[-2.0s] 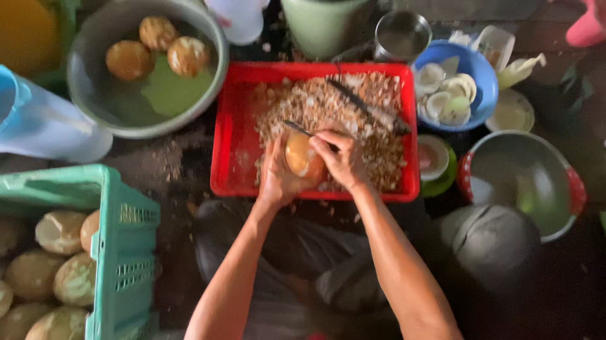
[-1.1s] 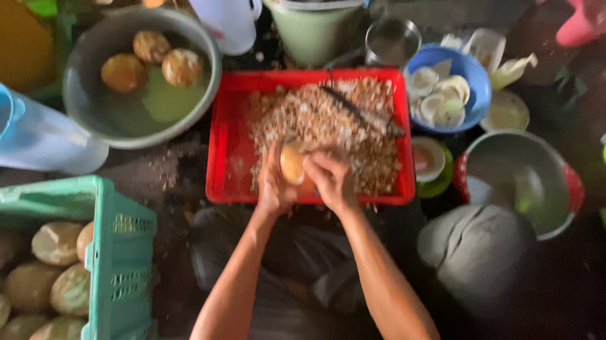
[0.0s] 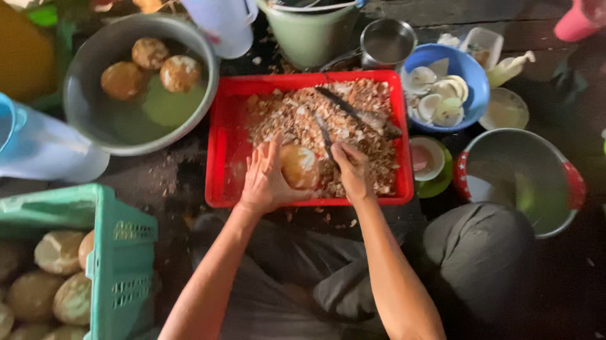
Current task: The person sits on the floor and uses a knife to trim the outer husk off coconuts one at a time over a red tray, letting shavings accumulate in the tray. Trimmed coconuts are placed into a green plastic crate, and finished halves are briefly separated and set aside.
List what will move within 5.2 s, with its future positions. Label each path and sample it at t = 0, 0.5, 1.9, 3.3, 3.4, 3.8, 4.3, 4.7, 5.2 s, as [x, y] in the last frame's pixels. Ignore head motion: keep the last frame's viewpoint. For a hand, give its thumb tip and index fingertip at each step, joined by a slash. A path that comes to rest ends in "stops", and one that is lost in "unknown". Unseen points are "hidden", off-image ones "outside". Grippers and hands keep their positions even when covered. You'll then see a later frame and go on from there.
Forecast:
small dark peeling knife: [326, 139] [293, 147] [303, 136] [291, 151] [295, 149] [311, 141] [285, 149] [285, 142] [301, 136]
left hand: [311, 194]/[280, 137] [312, 180]/[291, 149] [316, 179]/[283, 142] [316, 173]/[294, 147] [317, 177]/[293, 147] [314, 188]/[293, 143] [314, 183]/[285, 143] [312, 178]/[293, 151] [316, 180]/[295, 151]
right hand: [333, 151]/[328, 152] [309, 164]/[310, 160] [306, 153]/[302, 151] [308, 156]/[307, 152] [311, 159]/[310, 154] [310, 153]/[306, 151] [304, 158]/[303, 158] [298, 149]/[303, 142] [311, 156]/[310, 155]

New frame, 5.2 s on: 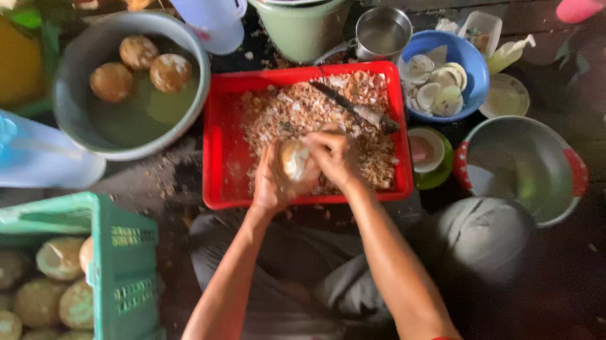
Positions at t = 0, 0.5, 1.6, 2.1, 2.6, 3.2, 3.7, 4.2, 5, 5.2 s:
small dark peeling knife: [297, 133] [297, 135] hidden [274, 151] [286, 141] [307, 139] [310, 147] [327, 140] [328, 145] [319, 136]
left hand: [314, 177]/[292, 148] [311, 176]/[289, 148] [311, 174]/[284, 141] [305, 177]/[285, 149] [285, 158]/[288, 138] [300, 173]/[286, 144] [306, 178]/[286, 141] [304, 199]/[276, 140] [315, 175]/[287, 138] [314, 183]/[285, 142]
right hand: [309, 153]/[307, 151] [306, 150]/[304, 151] [317, 156]/[318, 149] [299, 157]/[300, 150] [302, 147]/[300, 148] [308, 151]/[305, 148] [319, 155]/[312, 157] [332, 155]/[329, 148] [323, 149]/[322, 153] [321, 153]/[320, 151]

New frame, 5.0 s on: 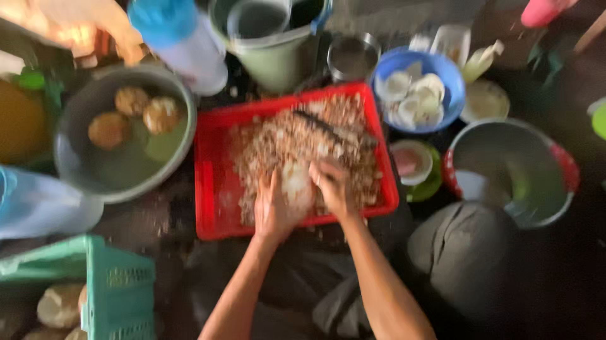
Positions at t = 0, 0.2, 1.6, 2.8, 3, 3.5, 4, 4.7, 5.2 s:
small dark peeling knife: [316, 164] [306, 157] hidden [281, 169] [285, 166] [306, 158] [288, 160] [322, 145] [309, 150]
left hand: [307, 195]/[276, 161] [307, 203]/[274, 165] [317, 203]/[283, 154] [315, 196]/[281, 147] [315, 191]/[281, 151] [318, 188]/[279, 150] [312, 195]/[286, 149] [303, 202]/[278, 145] [307, 192]/[278, 154]
right hand: [311, 169]/[312, 172] [309, 173]/[309, 170] [314, 176]/[313, 171] [307, 172]/[307, 168] [308, 167]/[307, 166] [314, 166]/[309, 160] [304, 160]/[302, 159] [328, 160]/[323, 157] [306, 160]/[303, 156]

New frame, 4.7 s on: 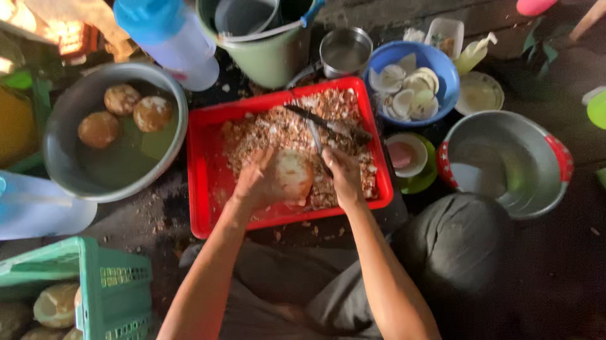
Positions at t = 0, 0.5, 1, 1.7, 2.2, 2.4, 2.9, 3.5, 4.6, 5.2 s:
partly peeled coconut: [292, 176] [292, 173] [288, 172] [283, 186] [293, 180] [290, 183] [291, 179] stops
small dark peeling knife: [317, 141] [304, 146] [311, 152] [264, 171] [289, 151] [298, 150] [315, 147] [280, 154] [309, 153] [300, 149]
left hand: [299, 198]/[272, 142] [303, 188]/[273, 151] [304, 189]/[273, 155] [309, 189]/[274, 155] [305, 187]/[271, 153] [303, 190]/[270, 154] [305, 191]/[271, 153] [304, 177]/[276, 152] [303, 201]/[277, 145] [302, 188]/[278, 152]
right hand: [323, 156]/[318, 153] [301, 157]/[297, 152] [311, 160]/[310, 158] [289, 172]/[288, 164] [299, 160]/[297, 157] [305, 159]/[302, 162] [317, 161]/[312, 159] [305, 165]/[306, 161] [317, 158]/[312, 159] [306, 163]/[305, 163]

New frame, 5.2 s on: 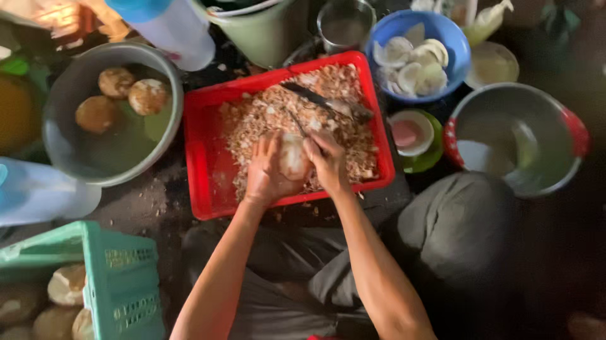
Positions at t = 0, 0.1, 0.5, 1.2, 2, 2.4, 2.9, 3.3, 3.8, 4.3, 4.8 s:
small dark peeling knife: [302, 129] [300, 127] [303, 130] [308, 136] [297, 127] [306, 130] [313, 128] [302, 129] [293, 131] [298, 128] [287, 135]
right hand: [308, 144]/[307, 144] [310, 142]/[308, 141] [291, 147]/[291, 141] [318, 143]/[317, 133] [303, 143]/[303, 137] [308, 144]/[309, 143] [312, 146]/[311, 147] [311, 137]/[310, 136] [300, 141]/[300, 137] [307, 146]/[308, 144] [299, 154]/[298, 151]

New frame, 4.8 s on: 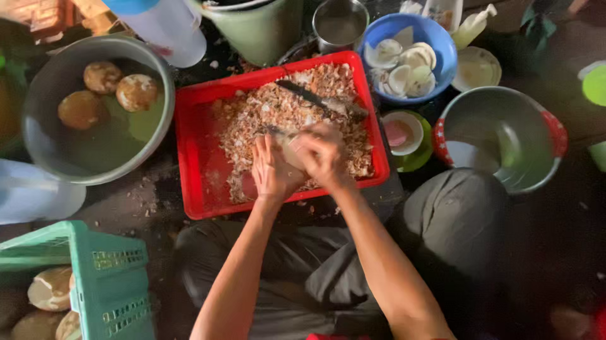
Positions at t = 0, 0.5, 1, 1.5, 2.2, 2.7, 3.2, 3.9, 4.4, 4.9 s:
partly peeled coconut: [292, 155] [293, 153] [288, 153] [294, 156] [295, 156] [292, 161] [288, 166] [296, 162] [299, 162] [297, 170]
small dark peeling knife: [281, 133] [276, 132] [281, 137] [298, 126] [294, 121] [305, 128] [267, 153] [308, 137] [293, 143] [293, 153]
left hand: [302, 163]/[268, 130] [301, 164]/[272, 132] [305, 165]/[279, 131] [306, 179]/[280, 131] [301, 175]/[279, 131] [314, 184]/[266, 131] [313, 173]/[281, 137] [313, 183]/[273, 130] [310, 170]/[283, 135] [314, 169]/[279, 132]
right hand: [294, 152]/[293, 149] [298, 151]/[297, 149] [298, 150]/[296, 144] [307, 141]/[303, 138] [305, 135]/[299, 137] [318, 141]/[315, 139] [293, 147]/[291, 141] [319, 144]/[314, 143] [308, 149]/[306, 147] [311, 158]/[312, 151]

